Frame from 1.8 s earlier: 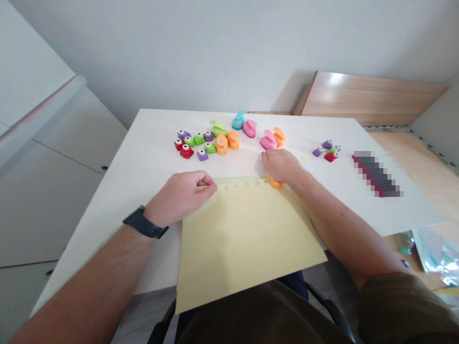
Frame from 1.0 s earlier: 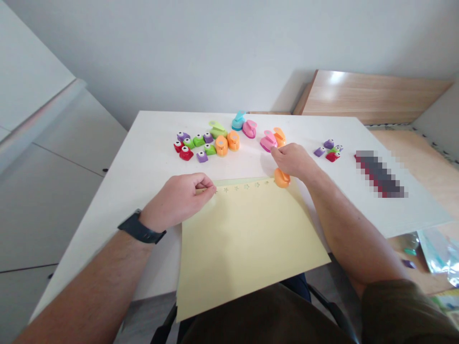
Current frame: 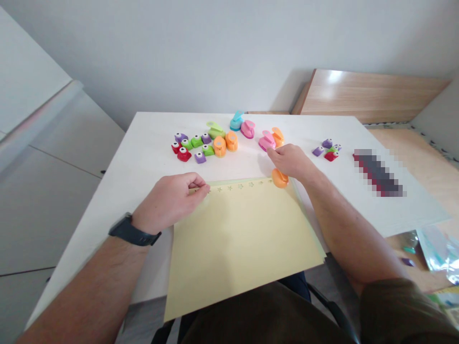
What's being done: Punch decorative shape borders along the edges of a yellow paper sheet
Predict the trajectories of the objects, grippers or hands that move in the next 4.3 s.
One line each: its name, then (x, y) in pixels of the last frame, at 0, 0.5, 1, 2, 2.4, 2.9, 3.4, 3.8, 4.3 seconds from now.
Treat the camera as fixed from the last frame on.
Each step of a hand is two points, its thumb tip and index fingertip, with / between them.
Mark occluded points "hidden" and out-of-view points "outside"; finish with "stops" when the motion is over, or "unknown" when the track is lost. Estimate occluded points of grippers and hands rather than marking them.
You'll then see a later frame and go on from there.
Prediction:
left hand: (210, 187)/(203, 191) (223, 186)/(210, 182) (265, 190)/(257, 181) (261, 181)/(260, 183) stops

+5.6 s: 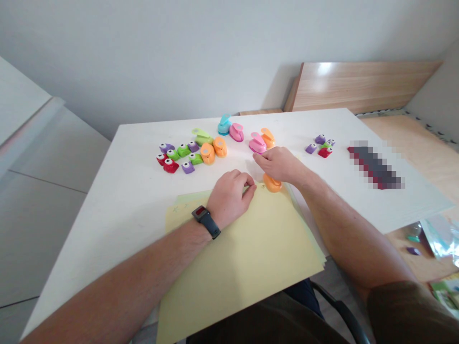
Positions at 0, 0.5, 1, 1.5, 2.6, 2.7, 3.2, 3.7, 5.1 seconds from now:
orange lever craft punch: (272, 183) (272, 183) (272, 184) (271, 181) (272, 184) (272, 184) (273, 185) (272, 183) (281, 180)
right hand: (256, 154)/(266, 171) (255, 154)/(265, 171) (256, 155)/(263, 169) (258, 148)/(264, 166) (260, 162)/(260, 163) (260, 162)/(260, 163) (257, 162)/(260, 163) (259, 151)/(263, 163) (265, 151)/(274, 167)

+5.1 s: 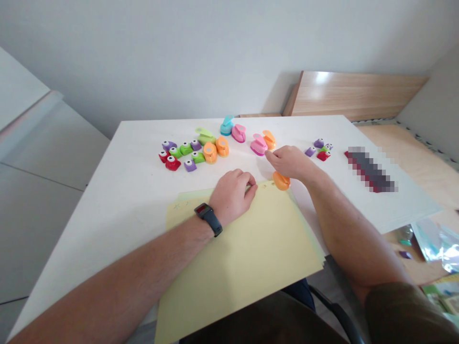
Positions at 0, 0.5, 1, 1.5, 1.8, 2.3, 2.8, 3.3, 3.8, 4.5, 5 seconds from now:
orange lever craft punch: (281, 181) (281, 182) (280, 183) (280, 183) (280, 183) (280, 181) (286, 177) (291, 171) (288, 171) (285, 164) (269, 163)
left hand: (255, 186)/(254, 188) (255, 186)/(254, 188) (255, 186)/(254, 188) (255, 186)/(254, 188) (255, 186)/(254, 188) (255, 186)/(254, 188) (255, 186)/(254, 188) (254, 187)/(254, 189) (257, 192)/(257, 195) (261, 203)/(260, 200) (260, 202)/(261, 200)
right hand: (267, 152)/(275, 168) (268, 155)/(275, 166) (268, 157)/(273, 165) (268, 160)/(271, 162) (269, 160)/(270, 162) (270, 151)/(275, 168) (278, 147)/(288, 164) (287, 139)/(298, 156) (285, 139)/(292, 159) (291, 129)/(294, 153) (278, 138)/(277, 155)

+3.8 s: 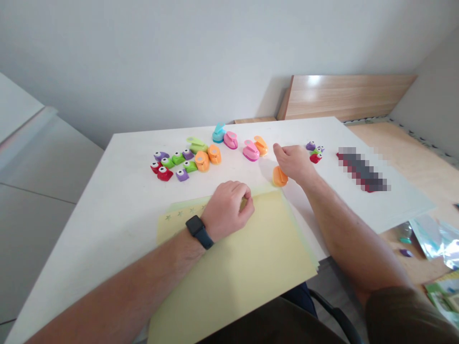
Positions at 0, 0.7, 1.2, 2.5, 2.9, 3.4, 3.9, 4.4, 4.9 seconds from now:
orange lever craft punch: (280, 176) (276, 169) (260, 169) (254, 167) stops
left hand: (249, 200)/(249, 202) (253, 210)/(252, 208) stops
right hand: (275, 144)/(284, 164) (280, 134)/(285, 158) (268, 144)/(269, 160) (269, 146)/(271, 168) (252, 171)/(253, 192) (278, 148)/(284, 165) (278, 148)/(284, 165) (286, 145)/(288, 163) (288, 140)/(288, 158)

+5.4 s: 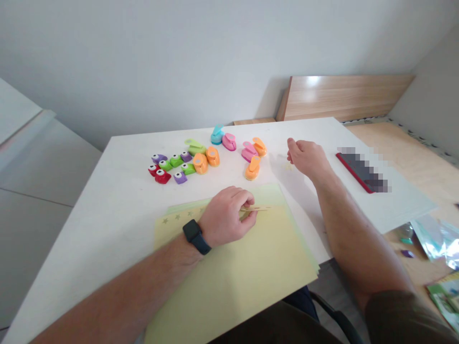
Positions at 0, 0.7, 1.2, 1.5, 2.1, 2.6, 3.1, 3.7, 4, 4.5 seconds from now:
yellow paper sheet: (227, 258) (228, 259) (227, 264) (225, 284) (220, 294) (217, 264) (218, 266) (216, 276) (209, 274) (247, 262)
light green paper sheet: (269, 193) (269, 193) (271, 191) (274, 207) (273, 212) (281, 222) (190, 286) stops
left hand: (251, 211)/(251, 209) (254, 209)/(253, 206) (252, 209)/(251, 204) (251, 224)/(250, 219) (250, 230)/(248, 230) (243, 205)/(241, 203) (233, 199)/(230, 205) (219, 204)/(211, 209) (208, 201)/(202, 207) (209, 213)/(200, 214)
right hand: (288, 139)/(287, 157) (260, 158)/(262, 159) (263, 156)/(265, 158) (263, 157)/(265, 159) (261, 156)/(263, 158) (259, 161)/(261, 158) (257, 168)/(251, 160) (255, 173)/(250, 158) stops

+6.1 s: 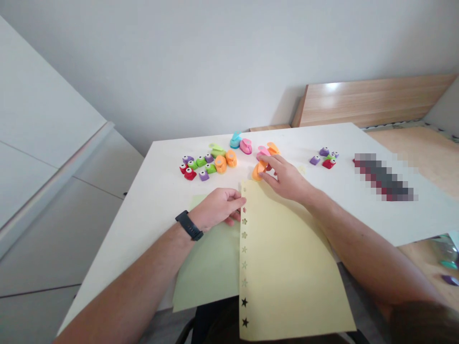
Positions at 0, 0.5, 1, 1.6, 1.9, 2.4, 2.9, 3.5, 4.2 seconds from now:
yellow paper sheet: (285, 251) (283, 247) (282, 246) (282, 246) (280, 246) (281, 245) stops
orange lever craft punch: (260, 171) (272, 163) (300, 143) (296, 149) stops
pink lever craft punch: (245, 146) (245, 146) (245, 146) (245, 146) (245, 146) (245, 146) (245, 146) (244, 146) (248, 166)
left hand: (251, 202)/(245, 206) (248, 201)/(241, 208) (249, 201)/(241, 208) (249, 201)/(242, 208) (249, 200)/(241, 208) (248, 201)/(241, 209) (243, 198)/(240, 205) stops
right hand: (263, 174)/(257, 158) (274, 164)/(274, 153) (302, 141)/(308, 132) (297, 148)/(301, 138) (294, 149)/(297, 140) (296, 152)/(296, 142) (286, 149)/(288, 139) (240, 141)/(244, 140) (251, 162)/(252, 160)

